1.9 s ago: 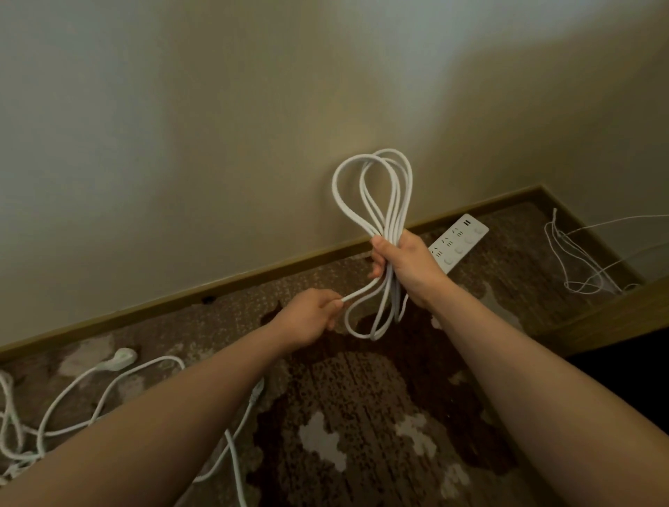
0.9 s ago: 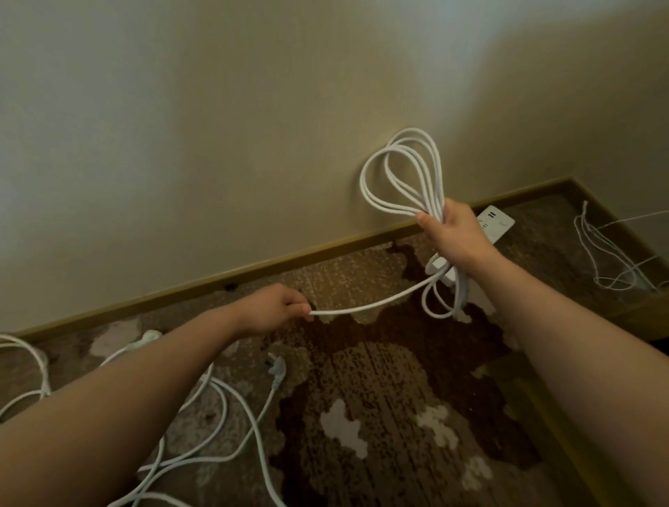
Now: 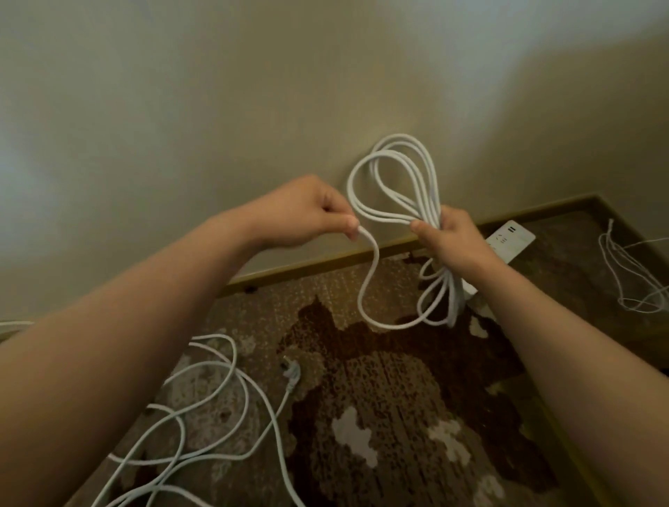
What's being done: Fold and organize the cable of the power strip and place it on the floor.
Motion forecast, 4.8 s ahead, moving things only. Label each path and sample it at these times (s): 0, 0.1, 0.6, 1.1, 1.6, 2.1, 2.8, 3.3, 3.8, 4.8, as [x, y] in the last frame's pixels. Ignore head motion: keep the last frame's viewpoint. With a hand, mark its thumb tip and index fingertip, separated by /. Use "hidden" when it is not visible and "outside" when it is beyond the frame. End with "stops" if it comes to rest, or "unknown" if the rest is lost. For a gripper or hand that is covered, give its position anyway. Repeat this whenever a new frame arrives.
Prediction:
long white power cable: [432, 228] [426, 225] [403, 253] [414, 257] [422, 259] [431, 257] [457, 252] [459, 255] [420, 265] [429, 254]
left hand: [360, 223]/[362, 235] [370, 276]/[371, 285] [390, 254]/[390, 272] [356, 254]/[348, 258] [332, 249]/[321, 260] [295, 229]/[303, 246] [298, 246]/[306, 263] [321, 298]/[320, 305] [389, 288]/[386, 293] [393, 297]/[396, 317]
right hand: [412, 220]/[419, 230] [406, 220]/[415, 230] [385, 244]/[379, 257] [393, 242]/[401, 257] [397, 254]/[405, 266] [411, 240]/[416, 259] [442, 235]/[438, 251] [443, 237]/[440, 254] [405, 249]/[406, 279] [412, 245]/[411, 251]

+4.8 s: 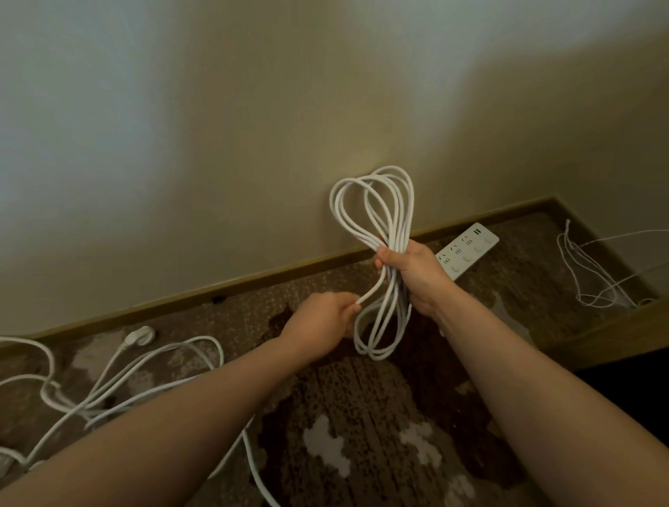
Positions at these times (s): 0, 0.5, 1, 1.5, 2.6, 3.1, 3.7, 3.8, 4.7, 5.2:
long white power cable: [392, 258] [406, 248] [427, 243] [432, 251] [391, 260] [387, 269] [382, 275] [386, 274] [419, 261] [396, 265]
left hand: [359, 302]/[360, 322] [336, 314]/[345, 328] [302, 325]/[305, 336] [257, 310]/[248, 324] [378, 282]/[369, 295] [377, 262]/[361, 283] [335, 246]/[314, 259] [324, 248]/[303, 260] [277, 248]/[281, 270] [325, 241]/[337, 258]
right hand: [376, 250]/[375, 255] [395, 239]/[390, 229] [413, 233]/[410, 225] [413, 245]/[407, 239] [373, 255]/[364, 245] [368, 255]/[356, 251] [352, 271]/[359, 271] [360, 261]/[366, 266] [413, 220]/[400, 250] [389, 236]/[381, 266]

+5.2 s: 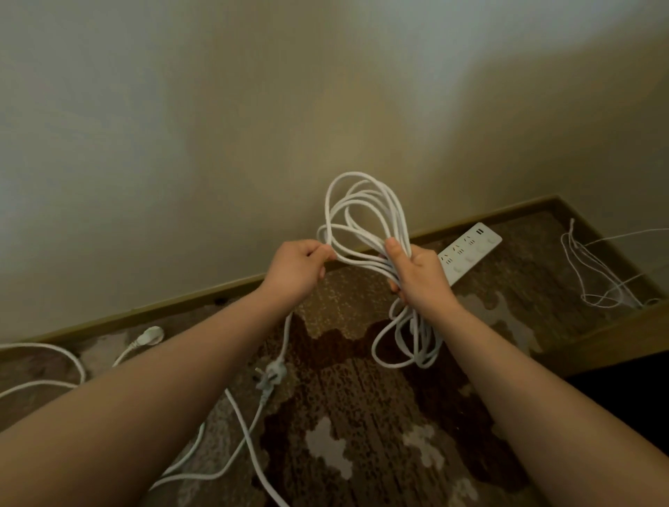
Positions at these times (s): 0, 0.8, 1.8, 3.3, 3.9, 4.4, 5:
white power strip with USB ports: [467, 252] [467, 252] [467, 252] [467, 252] [458, 249] [465, 247] [461, 230]
long white power cable: [397, 267] [381, 265] [364, 278] [464, 217] [482, 262] [504, 290] [485, 264]
left hand: [326, 243]/[337, 259] [342, 257]/[349, 254] [378, 218]/[367, 228] [473, 201]/[481, 175] [465, 238]/[469, 228] [448, 298]/[458, 289] [418, 261]/[446, 262]
right hand: [390, 237]/[382, 267] [377, 247]/[365, 259] [347, 284]/[341, 255] [427, 247]/[425, 250] [472, 263]/[469, 262] [498, 283]/[497, 285] [481, 259]/[478, 262]

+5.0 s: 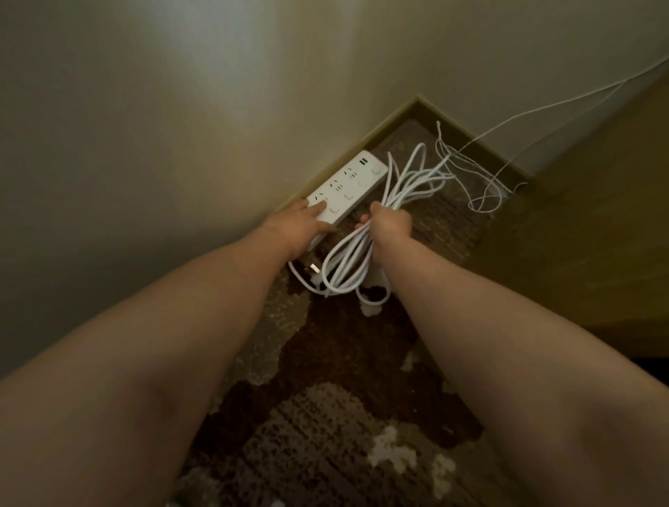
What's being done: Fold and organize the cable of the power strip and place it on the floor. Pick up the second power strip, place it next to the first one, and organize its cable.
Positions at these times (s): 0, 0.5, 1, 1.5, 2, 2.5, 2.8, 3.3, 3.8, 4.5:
white power strip with USB ports: [343, 190] [335, 196] [334, 200] [328, 229] stops
long white power cable: [380, 217] [378, 221] [361, 215] [358, 243] stops
white power strip with blue sockets: hidden hidden hidden hidden hidden outside outside hidden hidden [274, 319]
white power cable: hidden hidden hidden hidden outside outside outside outside outside [30, 280]
left hand: [304, 238]/[336, 225] [331, 279]/[336, 246] [282, 266]/[307, 234] [96, 426]/[131, 382] outside outside outside outside unknown
right hand: [373, 208]/[371, 213] [369, 217]/[407, 198] [352, 235]/[363, 208] [182, 282]/[173, 281] outside outside outside outside unknown

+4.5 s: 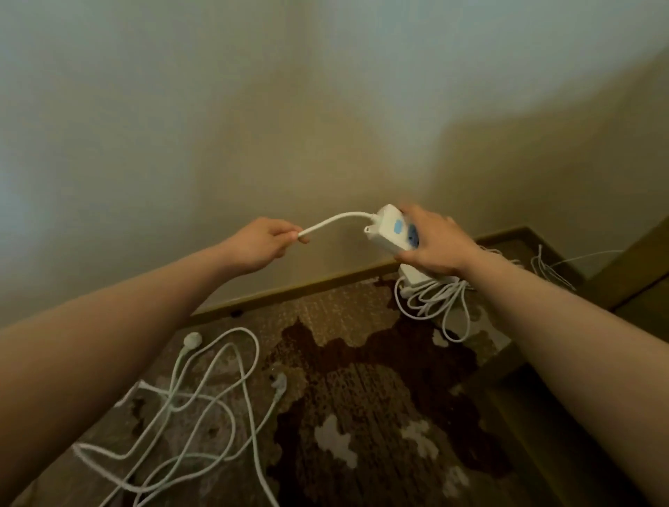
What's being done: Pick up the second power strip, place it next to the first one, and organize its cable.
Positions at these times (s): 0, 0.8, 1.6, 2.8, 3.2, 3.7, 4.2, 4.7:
white power strip with blue sockets: [408, 235] [475, 254] [474, 295] [485, 301] [491, 308] stops
white power cable: [297, 235] [324, 273] [340, 336] [346, 341] [346, 336] [337, 338] [334, 311] [304, 289]
left hand: [295, 231]/[306, 238] [327, 258]/[330, 265] [346, 312]/[346, 319] [358, 314]/[361, 320] [355, 313]/[357, 318] [341, 319]/[340, 329] [325, 298]/[324, 309] [269, 280]/[268, 292]
right hand: [393, 255]/[396, 211] [460, 267]/[463, 240] [461, 310]/[458, 289] [463, 314]/[459, 316] [472, 328]/[468, 317] [424, 304]/[417, 299] [357, 304]/[360, 315] [341, 277]/[340, 294]

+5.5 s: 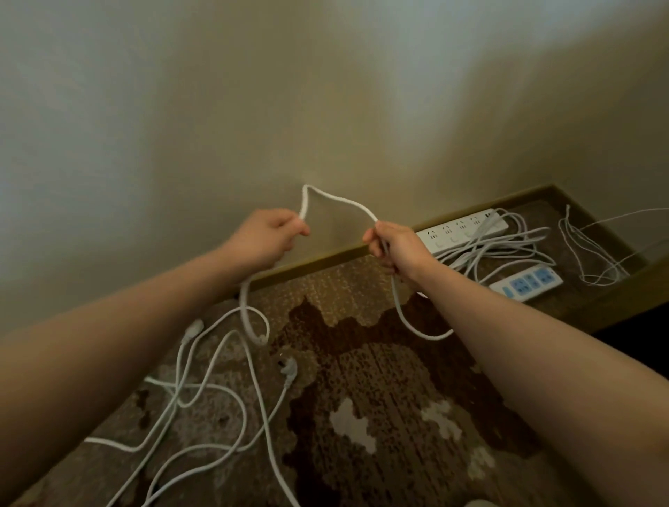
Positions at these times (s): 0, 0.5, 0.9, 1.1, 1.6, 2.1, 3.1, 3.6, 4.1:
white power cable: [324, 194] [368, 221] [391, 230] [406, 231] [408, 253] [429, 239] [367, 243] [406, 222] [446, 228]
left hand: [300, 219]/[309, 233] [367, 250]/[363, 271] [371, 267]/[379, 281] [358, 297]/[371, 306] [351, 294]/[349, 316] [332, 288]/[343, 300] [361, 224]/[356, 232] [356, 207]/[354, 232] [322, 287]/[336, 285]
right hand: [379, 224]/[366, 241] [370, 219]/[361, 242] [386, 215]/[383, 231] [407, 204]/[400, 219] [404, 217]/[392, 227] [429, 192]/[417, 204] [369, 244]/[365, 258] [410, 225]/[404, 241] [449, 201]/[437, 216]

